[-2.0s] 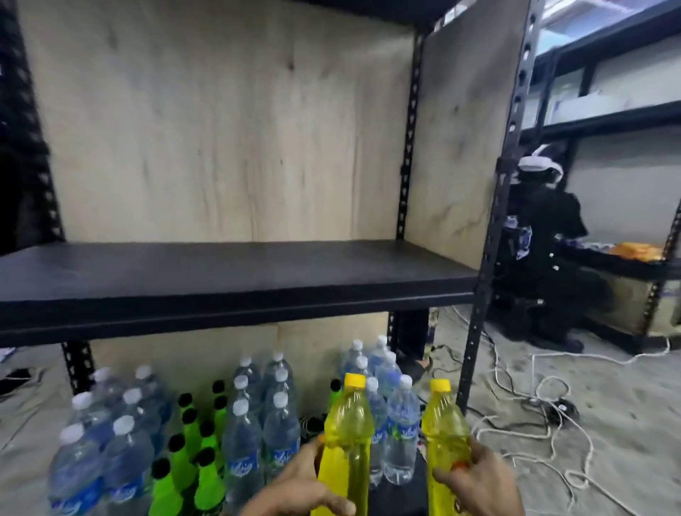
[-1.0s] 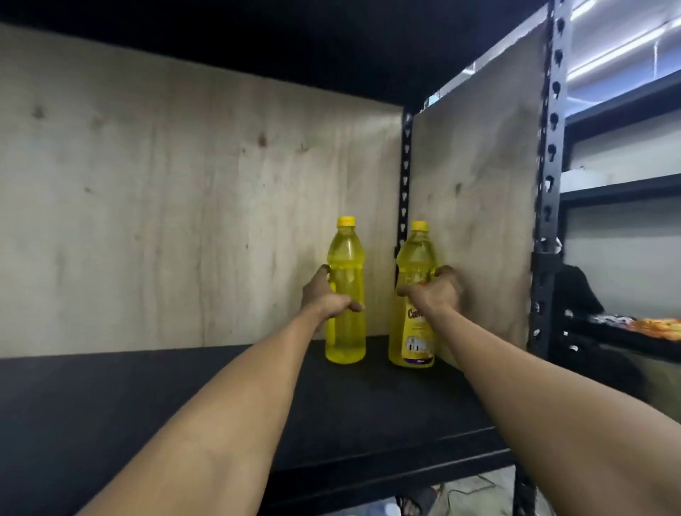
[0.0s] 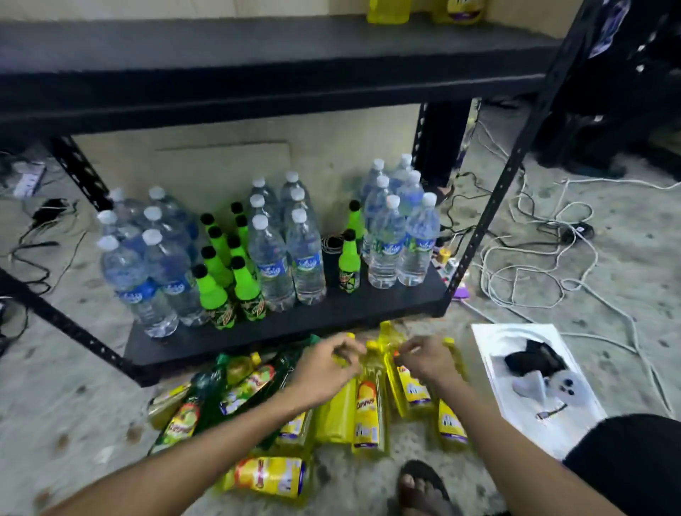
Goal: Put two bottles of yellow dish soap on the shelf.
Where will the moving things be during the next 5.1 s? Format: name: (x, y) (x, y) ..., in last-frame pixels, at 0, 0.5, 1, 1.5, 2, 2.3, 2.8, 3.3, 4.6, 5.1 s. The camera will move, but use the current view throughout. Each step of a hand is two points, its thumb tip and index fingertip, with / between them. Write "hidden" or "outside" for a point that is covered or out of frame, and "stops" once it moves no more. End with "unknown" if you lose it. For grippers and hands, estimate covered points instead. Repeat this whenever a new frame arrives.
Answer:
yellow dish soap bottle: (369, 404) (370, 395) (376, 392) (391, 370) (377, 174) outside outside outside hidden hidden
yellow dish soap bottle: (404, 372) (399, 367) (407, 367) (444, 345) (527, 178) outside outside outside hidden hidden
yellow dish soap bottle: (297, 423) (297, 423) (297, 423) (297, 423) hidden hidden hidden hidden (318, 389) (355, 396)
yellow dish soap bottle: (336, 410) (336, 410) (336, 410) (336, 410) hidden hidden hidden hidden (350, 389) (386, 377)
left hand: (357, 371)/(365, 361) (381, 415)/(360, 389) (397, 421)/(377, 387) (397, 382)/(364, 347) (385, 251)/(391, 148) outside outside outside (321, 418)/(304, 396) (336, 423)/(319, 394)
right hand: (395, 363)/(401, 361) (383, 369)/(405, 353) (393, 368)/(416, 366) (429, 352)/(446, 346) (484, 204)/(547, 162) outside outside outside (337, 382)/(347, 379) (370, 381)/(389, 369)

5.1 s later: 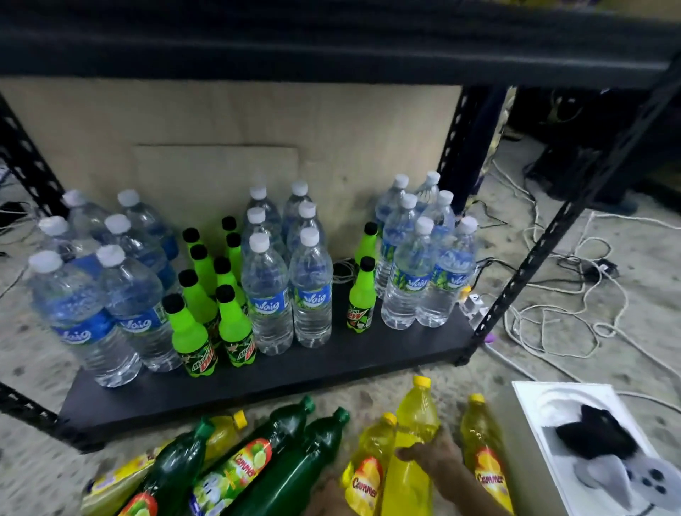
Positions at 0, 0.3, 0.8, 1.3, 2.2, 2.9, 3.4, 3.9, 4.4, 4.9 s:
yellow dish soap bottle: (367, 473) (395, 386) hidden outside outside stops
yellow dish soap bottle: (412, 452) (464, 361) outside outside outside stops
yellow dish soap bottle: hidden hidden hidden hidden hidden outside outside (327, 458) (378, 230) outside
yellow dish soap bottle: (485, 455) (485, 455) (485, 455) (485, 455) (485, 455) (490, 471) (463, 460) (471, 368) (508, 268) outside
left hand: (342, 512)/(319, 467) (400, 504)/(381, 425) outside outside (430, 51)/outside outside outside outside/(353, 371) (398, 336)/(424, 44) unknown
right hand: (391, 458)/(415, 439) (442, 363)/(469, 329) unknown

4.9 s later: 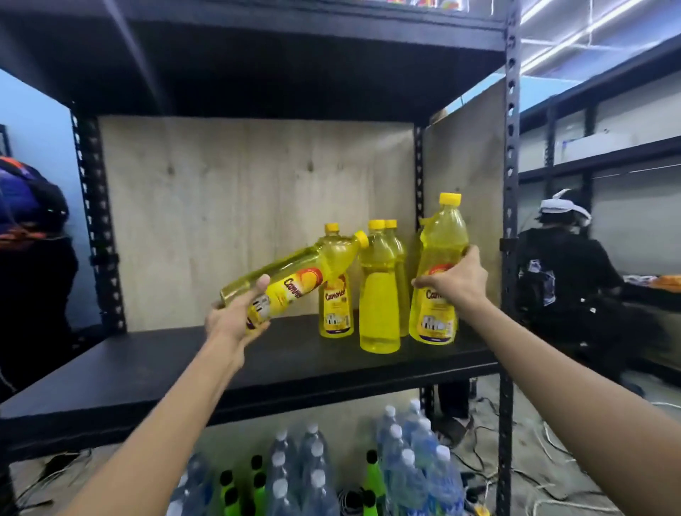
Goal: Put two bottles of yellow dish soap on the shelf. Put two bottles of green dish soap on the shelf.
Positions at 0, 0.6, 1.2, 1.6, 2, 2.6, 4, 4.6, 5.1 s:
yellow dish soap bottle: (293, 282) (295, 268) (321, 263) (336, 290) (337, 290) (338, 276) stops
yellow dish soap bottle: (439, 271) (431, 286) stops
green dish soap bottle: outside outside outside outside outside outside outside (261, 284) (273, 287)
green dish soap bottle: outside outside outside outside outside outside outside (339, 305) (310, 297)
left hand: (267, 275)/(251, 288) (268, 285)/(293, 300) (316, 309)/(308, 310) (342, 329)/(323, 319) (341, 336)/(328, 324) outside outside (294, 288)/(251, 261) (290, 286)/(267, 271)
right hand: (409, 279)/(453, 255) (409, 287)/(451, 265) (296, 238)/(329, 220) (308, 266)/(341, 244) (310, 266)/(344, 237) outside outside (314, 313)/(345, 281) (285, 294)/(319, 279)

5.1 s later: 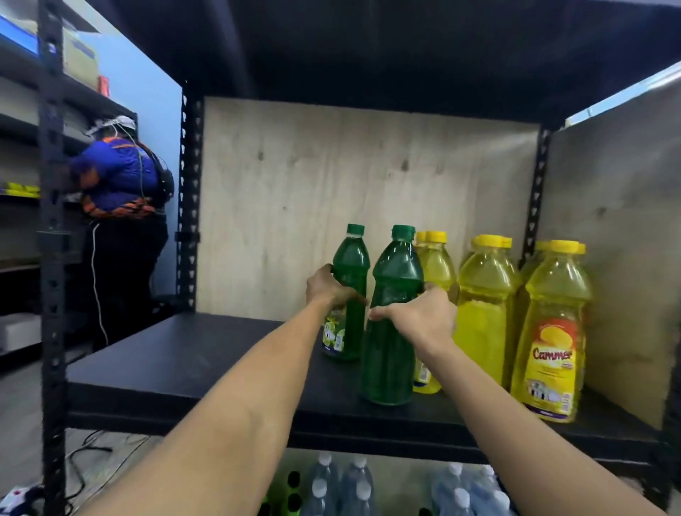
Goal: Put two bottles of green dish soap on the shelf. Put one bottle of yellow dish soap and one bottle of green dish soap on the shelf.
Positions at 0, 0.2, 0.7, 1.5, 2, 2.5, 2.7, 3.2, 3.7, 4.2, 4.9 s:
yellow dish soap bottle: outside outside outside outside outside outside (180, 395) (338, 296) (338, 301) (332, 301) (230, 255)
green dish soap bottle: outside outside outside outside outside outside (378, 434) (460, 307) (442, 325) (447, 316) (447, 316)
left hand: (366, 298)/(341, 276) (363, 296)/(344, 276) (234, 389)/(231, 380) outside outside outside (226, 440)/(226, 370) (360, 315)/(321, 289) (358, 323)/(320, 295) (358, 324)/(324, 295) (256, 292)/(228, 258)
right hand: (364, 308)/(405, 296) (355, 308)/(397, 296) outside outside outside outside/(368, 451) (369, 423)/(412, 328) (424, 281)/(488, 243) (416, 292)/(473, 267) (405, 312)/(482, 257) (221, 220)/(244, 208)

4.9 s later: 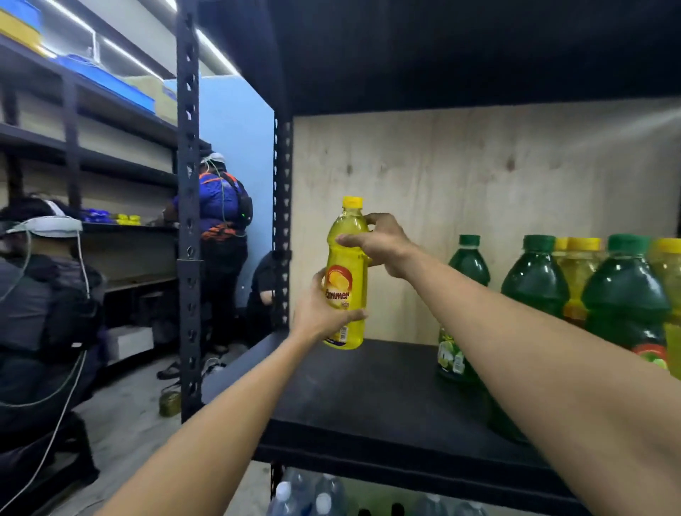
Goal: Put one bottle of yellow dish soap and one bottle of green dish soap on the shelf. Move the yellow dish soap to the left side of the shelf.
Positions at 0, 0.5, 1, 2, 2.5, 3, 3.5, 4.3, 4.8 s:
yellow dish soap bottle: outside outside outside outside outside outside (390, 277) (293, 295) (296, 296)
yellow dish soap bottle: (346, 275) (312, 277) (312, 286) (320, 292) stops
left hand: (368, 313)/(332, 277) (324, 315)/(301, 299) (326, 321)/(294, 306) (673, 349)/outside outside outside (419, 352)/(370, 301) (311, 338)/(292, 312) (309, 351)/(263, 302)
right hand: (333, 239)/(353, 224) (306, 249)/(315, 236) (304, 259)/(317, 241) outside outside outside (365, 201)/(392, 211) (273, 252)/(298, 248) (273, 256)/(303, 256)

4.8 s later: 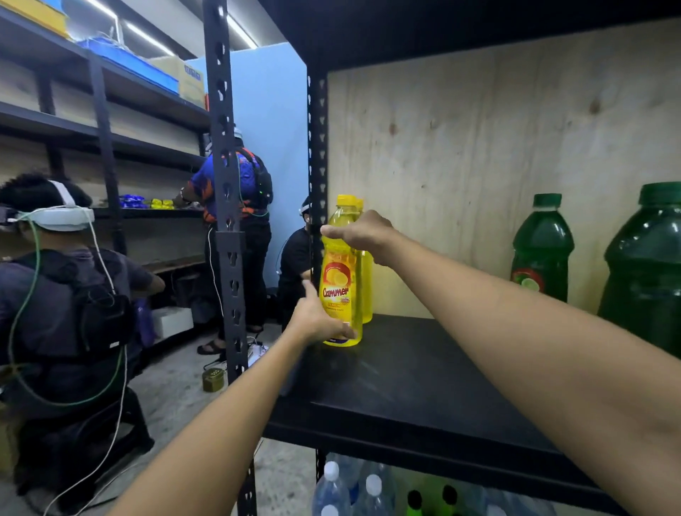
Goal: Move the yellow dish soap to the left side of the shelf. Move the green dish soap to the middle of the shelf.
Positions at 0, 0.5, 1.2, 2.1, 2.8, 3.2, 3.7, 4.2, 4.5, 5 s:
yellow dish soap bottle: outside outside outside outside outside (364, 274) (316, 290) stops
left hand: (360, 332)/(305, 279) outside outside outside outside (396, 329)/(349, 276) (347, 333)/(312, 298) (454, 333)/(452, 288) outside/(612, 302) outside
right hand: (317, 227)/(349, 228) outside outside outside outside (346, 214)/(359, 191) (290, 230)/(308, 222) (491, 214)/(481, 201) outside outside

